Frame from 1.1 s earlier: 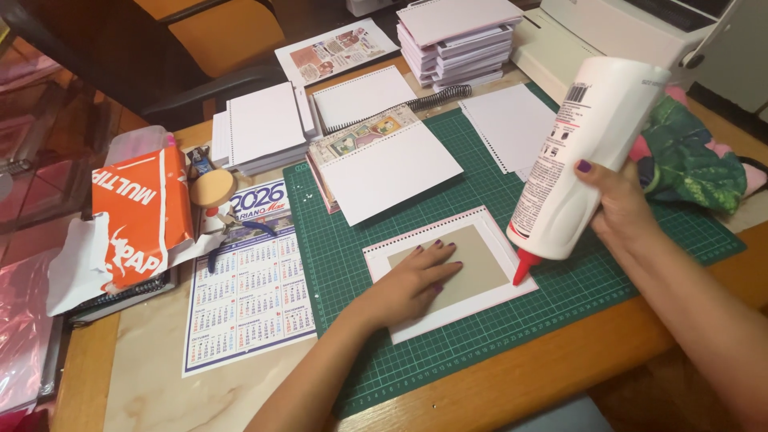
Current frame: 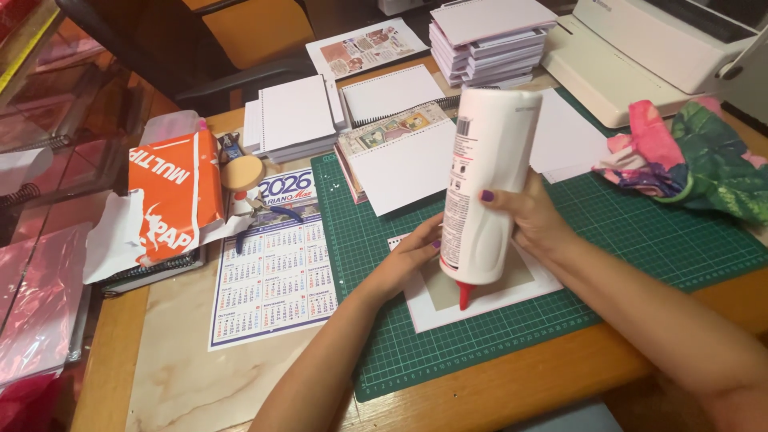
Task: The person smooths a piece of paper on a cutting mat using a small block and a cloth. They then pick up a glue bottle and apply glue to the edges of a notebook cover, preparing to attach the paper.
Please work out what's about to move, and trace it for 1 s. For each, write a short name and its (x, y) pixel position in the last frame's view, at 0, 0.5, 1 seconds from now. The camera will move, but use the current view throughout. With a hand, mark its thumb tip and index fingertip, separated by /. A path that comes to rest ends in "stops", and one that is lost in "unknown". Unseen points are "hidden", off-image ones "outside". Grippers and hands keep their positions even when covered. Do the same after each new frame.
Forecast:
white glue bottle with red nozzle: (486, 192) (454, 199) (439, 200)
left hand: (436, 245)/(447, 211) (434, 232)/(440, 199) (399, 216)/(411, 209)
right hand: (472, 196)/(482, 156) (437, 203)/(446, 166) (420, 202)/(433, 168)

